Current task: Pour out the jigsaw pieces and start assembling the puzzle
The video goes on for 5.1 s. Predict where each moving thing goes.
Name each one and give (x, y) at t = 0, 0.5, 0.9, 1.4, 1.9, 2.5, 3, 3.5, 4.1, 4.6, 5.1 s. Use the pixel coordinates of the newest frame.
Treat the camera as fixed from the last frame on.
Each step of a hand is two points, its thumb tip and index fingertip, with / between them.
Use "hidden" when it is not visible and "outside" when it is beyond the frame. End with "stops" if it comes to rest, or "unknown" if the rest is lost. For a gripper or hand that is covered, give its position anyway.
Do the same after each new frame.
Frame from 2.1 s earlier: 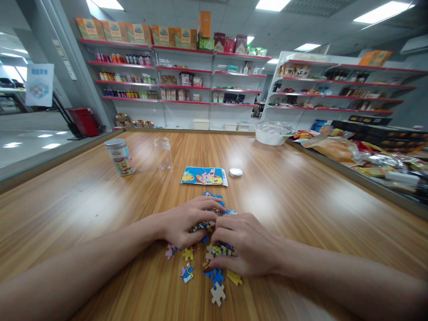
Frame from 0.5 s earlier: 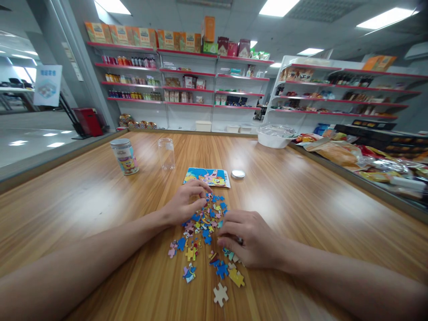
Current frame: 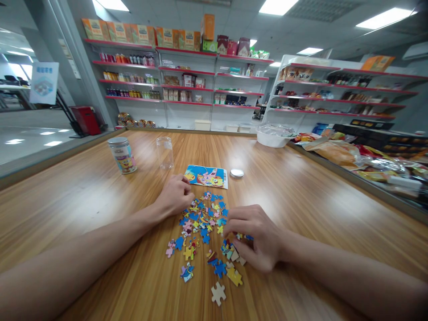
pile of colorful jigsaw pieces: (206, 232) (206, 233) (206, 233) (210, 240) (214, 239) stops
left hand: (190, 194)/(187, 202) (190, 196)/(190, 198) (194, 196)/(197, 200) (214, 238)/(217, 238) (216, 234)/(210, 236) (214, 233)/(220, 224) (217, 240)/(232, 228) (217, 240)/(232, 226) (215, 246)/(234, 236) (214, 253)/(232, 240) (214, 253)/(233, 240)
right hand: (235, 242)/(227, 240) (234, 259)/(230, 249) (231, 264)/(226, 254) (226, 241)/(229, 239) (235, 203)/(238, 205) (237, 268)/(236, 252) (233, 248)/(237, 251) (236, 226)/(233, 229) (247, 236)/(255, 230) (245, 246)/(245, 234) (246, 222)/(251, 220)

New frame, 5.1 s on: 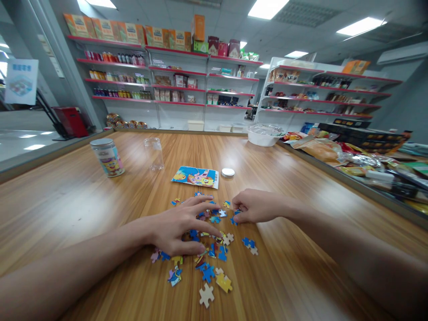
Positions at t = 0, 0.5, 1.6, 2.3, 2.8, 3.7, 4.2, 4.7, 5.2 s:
pile of colorful jigsaw pieces: (204, 241) (203, 241) (204, 241) (201, 242) (201, 243) (201, 241) (196, 232) (195, 236) (201, 238)
pink jigsaw piece with beige back: (206, 295) (206, 295) (206, 295) (206, 295) (206, 295) (207, 295) (200, 306) (201, 300) (201, 300)
left hand: (204, 254)/(222, 239) (202, 256)/(220, 238) (200, 254)/(219, 238) (200, 254)/(220, 238) (200, 254)/(221, 237) (201, 250)/(220, 235) (183, 185)/(188, 181) (185, 206)/(192, 208) (191, 208)/(201, 204)
right hand: (236, 221)/(241, 218) (230, 243)/(230, 242) (250, 254)/(255, 245) (227, 296)/(219, 270) (224, 305)/(234, 271) (217, 312)/(210, 294) (203, 296)/(203, 292) (204, 246)/(199, 234) (214, 204)/(208, 201)

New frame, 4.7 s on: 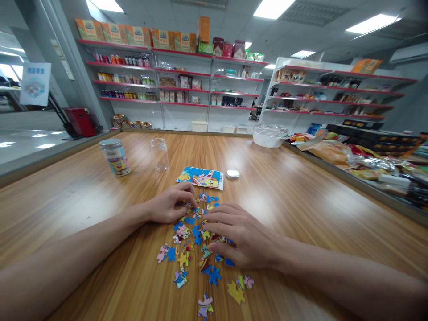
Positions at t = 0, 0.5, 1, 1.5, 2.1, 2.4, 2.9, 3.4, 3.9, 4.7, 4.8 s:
left hand: (190, 207)/(197, 209) (196, 210)/(206, 206) (194, 194)/(200, 190) (194, 195)/(199, 190) (195, 199)/(204, 196) (196, 210)/(203, 212) (194, 203)/(198, 208) (196, 216)/(202, 216) (198, 221)/(205, 218) (209, 232)/(215, 224) (209, 231)/(214, 225)
right hand: (209, 249)/(204, 236) (220, 206)/(213, 203) (220, 190)/(214, 193) (223, 198)/(218, 197) (224, 198)/(217, 196) (221, 211)/(210, 206) (220, 213)/(211, 213) (217, 226)/(205, 220) (213, 226)/(209, 227) (223, 195)/(224, 198) (226, 195)/(226, 198)

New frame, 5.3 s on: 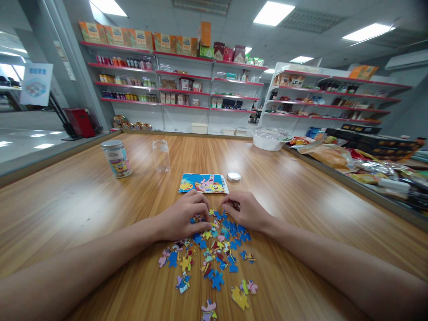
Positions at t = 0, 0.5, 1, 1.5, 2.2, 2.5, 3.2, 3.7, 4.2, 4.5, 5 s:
small blue and pink jigsaw piece: hidden hidden (202, 201) (203, 202) (207, 206) (207, 210) hidden hidden hidden hidden hidden
left hand: (211, 228)/(208, 224) (207, 222)/(207, 223) (198, 195)/(199, 198) (199, 193)/(200, 198) (201, 203)/(205, 206) (203, 206)/(205, 210) (202, 211)/(201, 217) (200, 205)/(196, 213) (199, 219)/(200, 224) (201, 222)/(207, 221) (205, 228)/(211, 225)
right hand: (225, 206)/(222, 209) (223, 225)/(217, 228) (222, 221)/(216, 223) (220, 214)/(213, 210) (221, 214)/(213, 213) (220, 217)/(209, 212) (220, 223)/(214, 219) (218, 227)/(213, 224) (217, 226)/(212, 223) (218, 230)/(211, 225) (218, 246)/(211, 237)

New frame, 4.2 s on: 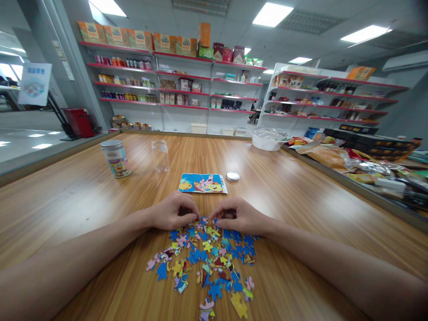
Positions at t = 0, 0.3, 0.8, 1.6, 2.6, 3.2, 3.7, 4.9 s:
left hand: (197, 219)/(199, 223) (200, 221)/(205, 220) (203, 227)/(210, 225) (204, 237)/(217, 234) (204, 235)/(208, 238) (195, 218)/(204, 222) (192, 223)/(196, 226) (202, 203)/(202, 202)
right hand: (216, 225)/(210, 222) (216, 229)/(209, 224) (216, 245)/(210, 236) (216, 218)/(214, 216) (221, 225)/(212, 223) (223, 228)/(216, 230) (223, 232)/(215, 233) (222, 234)/(211, 231)

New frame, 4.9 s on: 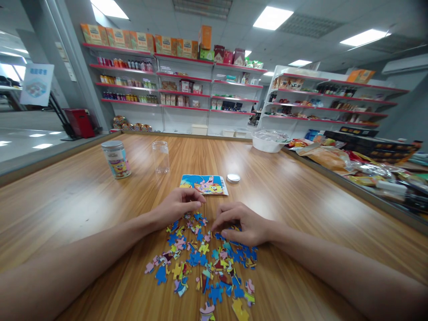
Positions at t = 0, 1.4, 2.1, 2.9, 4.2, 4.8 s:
small blue patterned jigsaw piece: hidden hidden (198, 216) (199, 220) (202, 208) (205, 208)
left hand: (203, 205)/(203, 203) (202, 227)/(209, 226) (201, 211)/(201, 213) (193, 221)/(195, 218) (200, 205)/(198, 206) (197, 204)/(199, 207)
right hand: (222, 236)/(211, 233) (218, 223)/(208, 225) (221, 214)/(215, 216) (219, 221)/(214, 226) (220, 219)/(210, 218) (217, 217)/(204, 214)

